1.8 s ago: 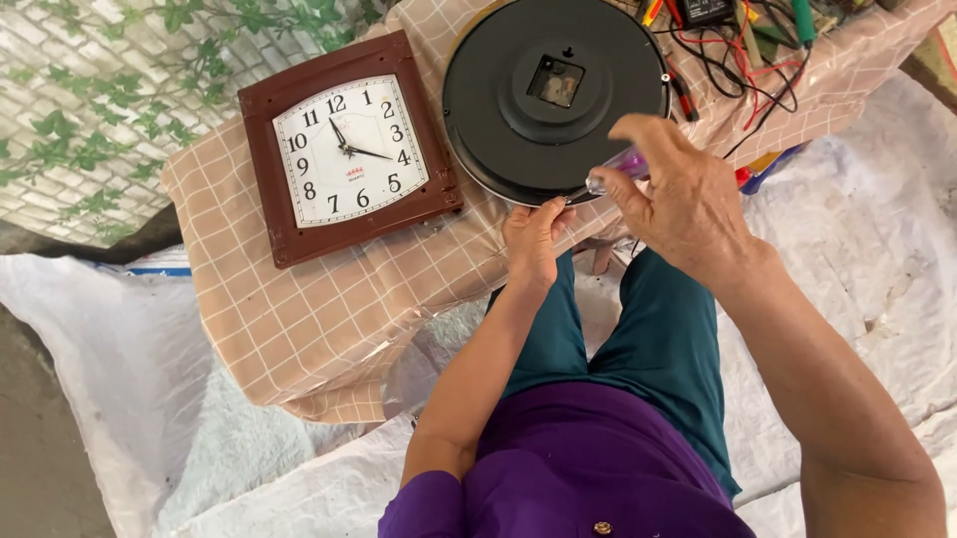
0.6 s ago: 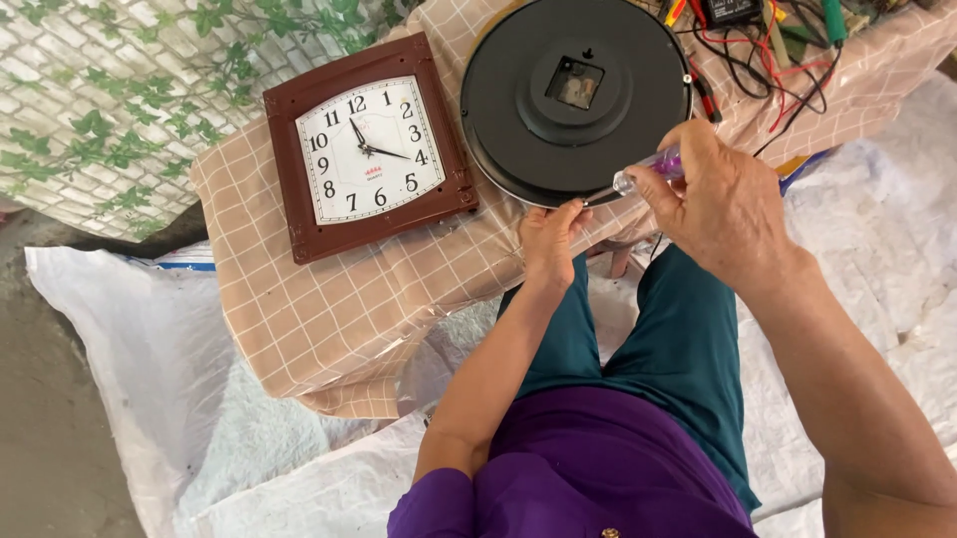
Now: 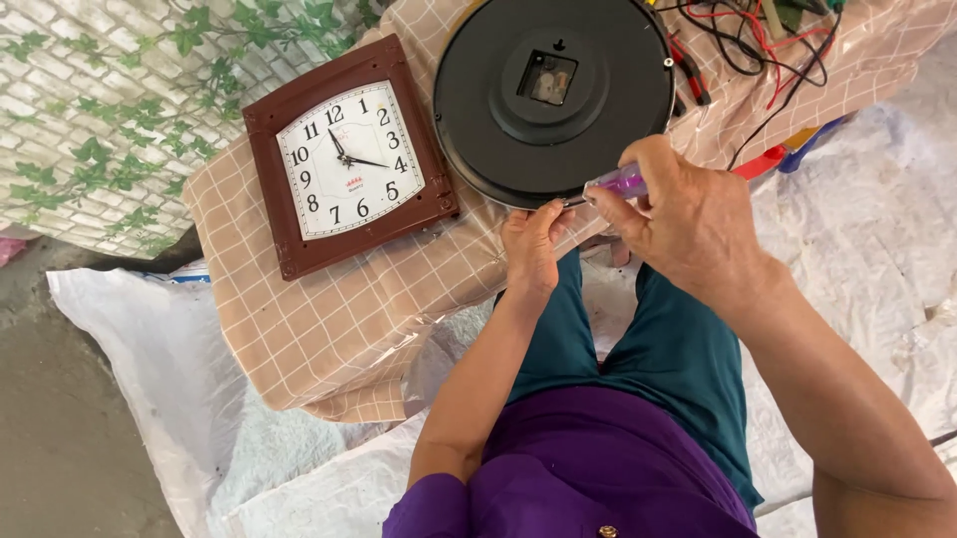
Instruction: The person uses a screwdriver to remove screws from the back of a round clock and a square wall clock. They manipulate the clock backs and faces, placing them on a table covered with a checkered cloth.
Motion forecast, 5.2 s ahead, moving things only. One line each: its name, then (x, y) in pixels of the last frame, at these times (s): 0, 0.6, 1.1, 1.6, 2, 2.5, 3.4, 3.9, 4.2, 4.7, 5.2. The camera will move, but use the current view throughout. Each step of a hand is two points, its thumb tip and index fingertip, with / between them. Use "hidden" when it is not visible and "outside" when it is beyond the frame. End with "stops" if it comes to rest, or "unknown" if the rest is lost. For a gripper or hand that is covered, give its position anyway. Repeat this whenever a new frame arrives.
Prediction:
purple-handled screwdriver: (607, 187) (609, 186) (605, 190) (598, 189) (595, 183) (591, 182) (584, 184) (593, 185) (660, 186) (678, 199) (683, 185)
left hand: (559, 202)/(555, 199) (560, 200)/(554, 197) (560, 200)/(554, 198) (552, 200)/(547, 200) (546, 201)/(538, 218) (549, 200)/(545, 212) (548, 199)/(543, 210) (549, 202)/(546, 199) (544, 200)/(536, 192) (500, 188)/(464, 168) (513, 186)/(482, 160)
right hand: (592, 192)/(635, 172) (595, 192)/(635, 168) (609, 195)/(620, 179) (608, 196)/(606, 170) (584, 182)/(629, 162) (590, 176)/(611, 159) (590, 188)/(594, 152) (599, 173)/(616, 164) (703, 172)/(710, 170) (669, 134)/(682, 137) (666, 129)/(678, 119)

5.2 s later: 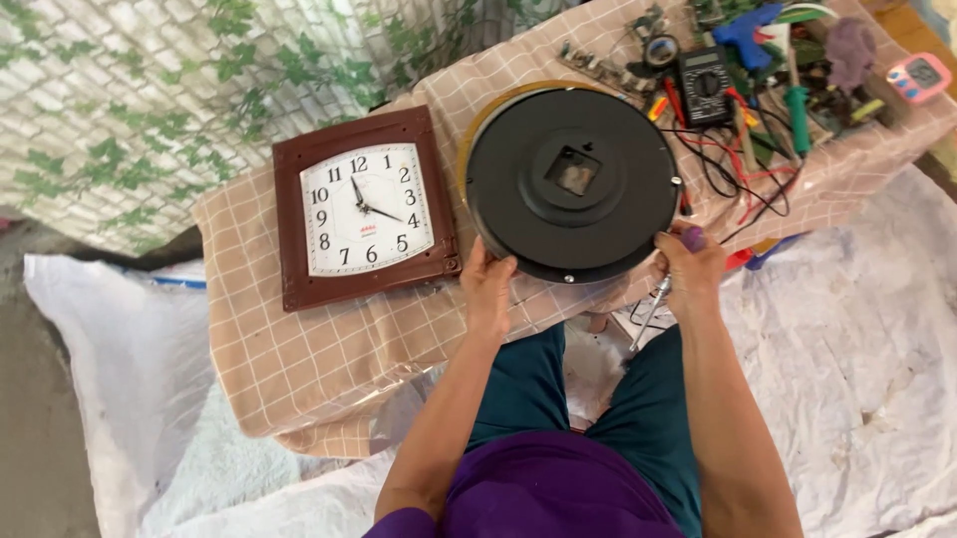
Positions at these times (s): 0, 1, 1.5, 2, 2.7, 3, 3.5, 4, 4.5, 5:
purple-handled screwdriver: (665, 285) (658, 301) (658, 326) (658, 332) (604, 331) (623, 344) (705, 384) (726, 401) (625, 335) (553, 231)
square brown wall clock: (366, 208) (360, 204) (338, 202) (336, 204) (339, 211) stops
small metal screw: hidden hidden hidden hidden hidden hidden hidden (460, 205) (477, 183) (495, 192)
left hand: (515, 259)/(489, 231) (439, 279)/(424, 258) (385, 279)/(377, 256) (375, 279)/(367, 258) (382, 300)/(376, 283) (393, 277)/(392, 256) (428, 244)/(430, 220) (460, 214)/(458, 206) (480, 189)/(475, 184) (498, 198)/(491, 188)
right hand: (656, 235)/(667, 228) (665, 239)/(671, 242) (664, 264)/(663, 265) (662, 269)/(662, 270) (579, 280)/(583, 267) (602, 289)/(603, 276) (699, 323)/(695, 311) (728, 337)/(723, 327) (596, 292)/(594, 272) (502, 197)/(500, 190)

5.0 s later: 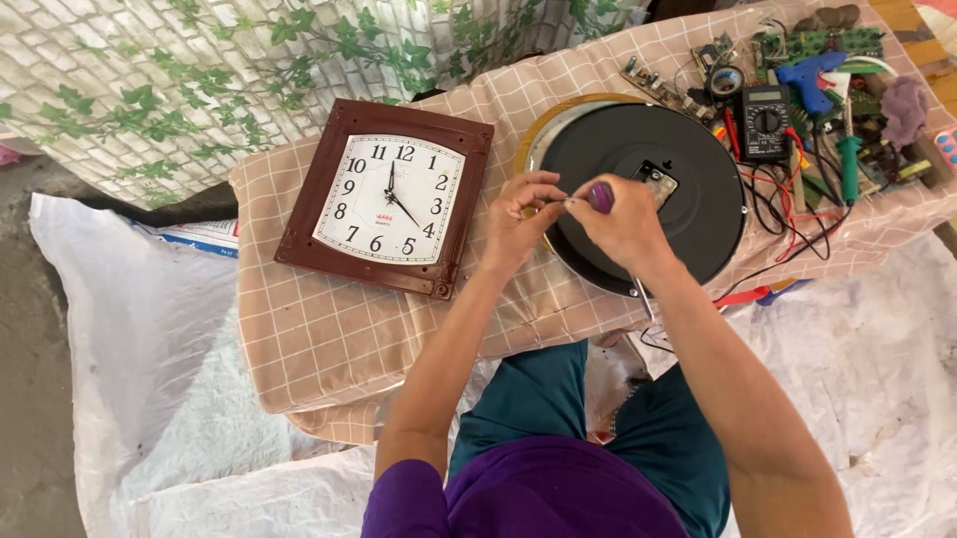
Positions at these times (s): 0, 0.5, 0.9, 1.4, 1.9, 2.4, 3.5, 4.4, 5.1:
purple-handled screwdriver: (624, 245) (596, 193) (583, 193) (581, 188) (557, 145) (546, 135) (543, 140) (552, 137) (560, 138)
left hand: (571, 204)/(565, 194) (540, 182)/(540, 170) (534, 195)/(523, 178) (549, 211)/(529, 180) stops
right hand: (576, 204)/(574, 197) (561, 170)/(568, 177) (552, 179)/(555, 183) (546, 183)/(555, 183) (538, 151)/(549, 146) (540, 109)/(552, 99) (540, 115)/(554, 106) (562, 130)/(566, 74) (557, 129)/(564, 87)

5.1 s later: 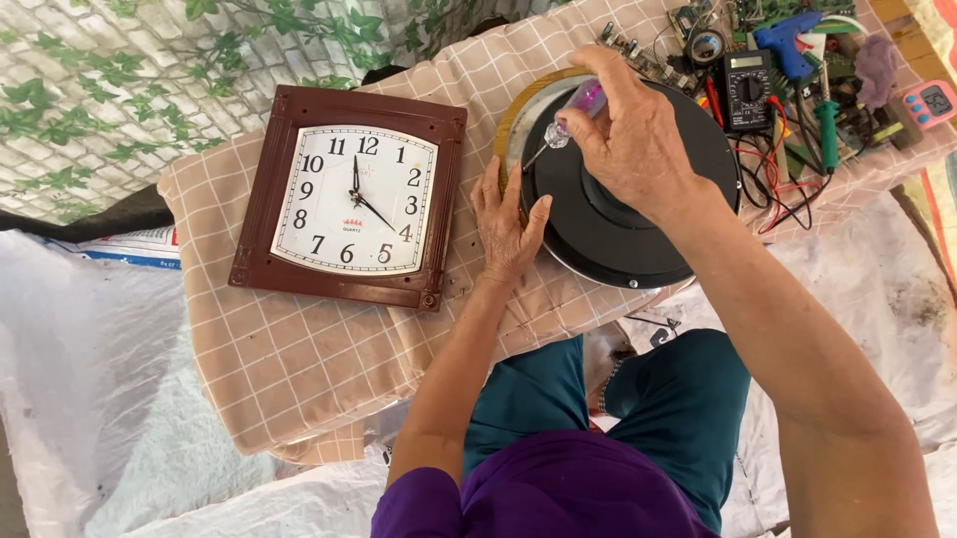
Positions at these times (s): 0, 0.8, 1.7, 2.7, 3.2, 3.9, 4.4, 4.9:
right hand: (560, 117)/(570, 67) (555, 110)/(569, 72) (581, 136)/(565, 108) (558, 113)/(579, 85) (553, 124)/(580, 94) (550, 129)/(573, 103) (570, 137)/(576, 96) (562, 139)/(585, 109)

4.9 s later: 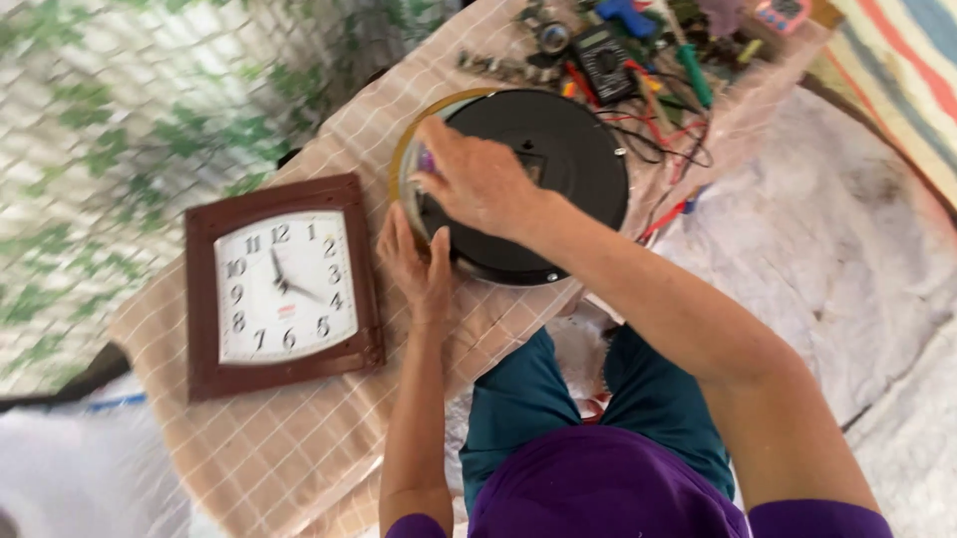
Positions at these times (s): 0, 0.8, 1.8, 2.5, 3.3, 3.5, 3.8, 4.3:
purple-handled screwdriver: (425, 173) (412, 172) (406, 158) (398, 162) (392, 166) (390, 167) (387, 171) (389, 175)
left hand: (444, 229)/(400, 208) (421, 186)/(409, 158) (418, 181)/(411, 182) (419, 185)/(410, 182) (410, 191)/(407, 195) (409, 189)/(408, 191) (410, 191)/(412, 200) (409, 191)/(413, 202)
right hand: (421, 180)/(426, 149) (414, 176)/(407, 146) (391, 167)/(403, 140) (392, 165)/(387, 152) (380, 175)/(390, 154) (372, 177)/(391, 154) (376, 183)/(380, 161) (386, 183)/(379, 163)

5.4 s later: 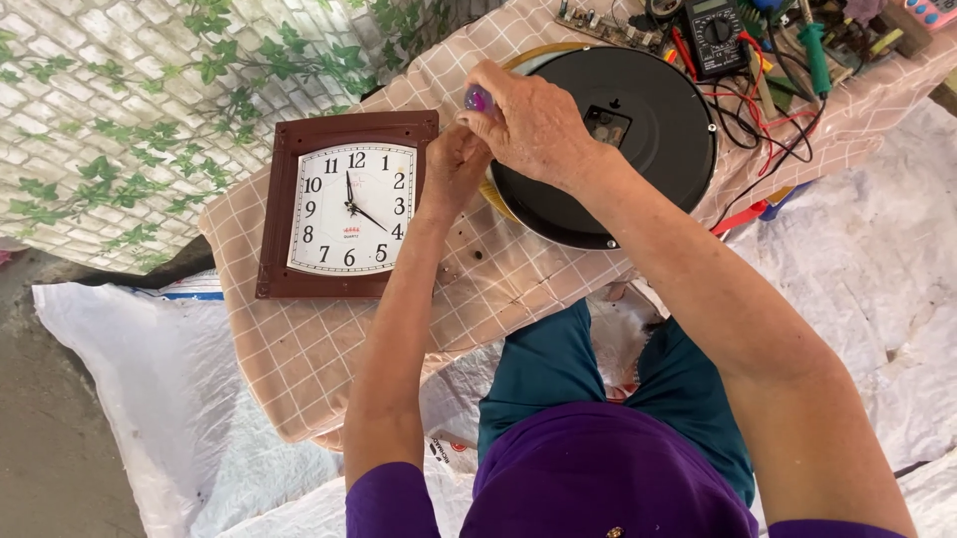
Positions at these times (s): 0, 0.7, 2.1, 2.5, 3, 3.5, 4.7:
purple-handled screwdriver: (477, 108) (484, 104) (487, 108) (489, 108) (594, 131) (726, 284) (691, 275)
left hand: (492, 135)/(474, 156) (502, 133)/(489, 138) (490, 155)/(486, 163) (489, 153)/(489, 159) (496, 154)/(487, 143) (491, 157)/(486, 148) (526, 133)/(511, 140)
right hand: (465, 116)/(475, 92) (466, 111)/(487, 88) (471, 95)/(487, 73) (470, 90)/(497, 67) (641, 111)/(644, 111) (776, 215)/(765, 226) (664, 227)/(688, 224)

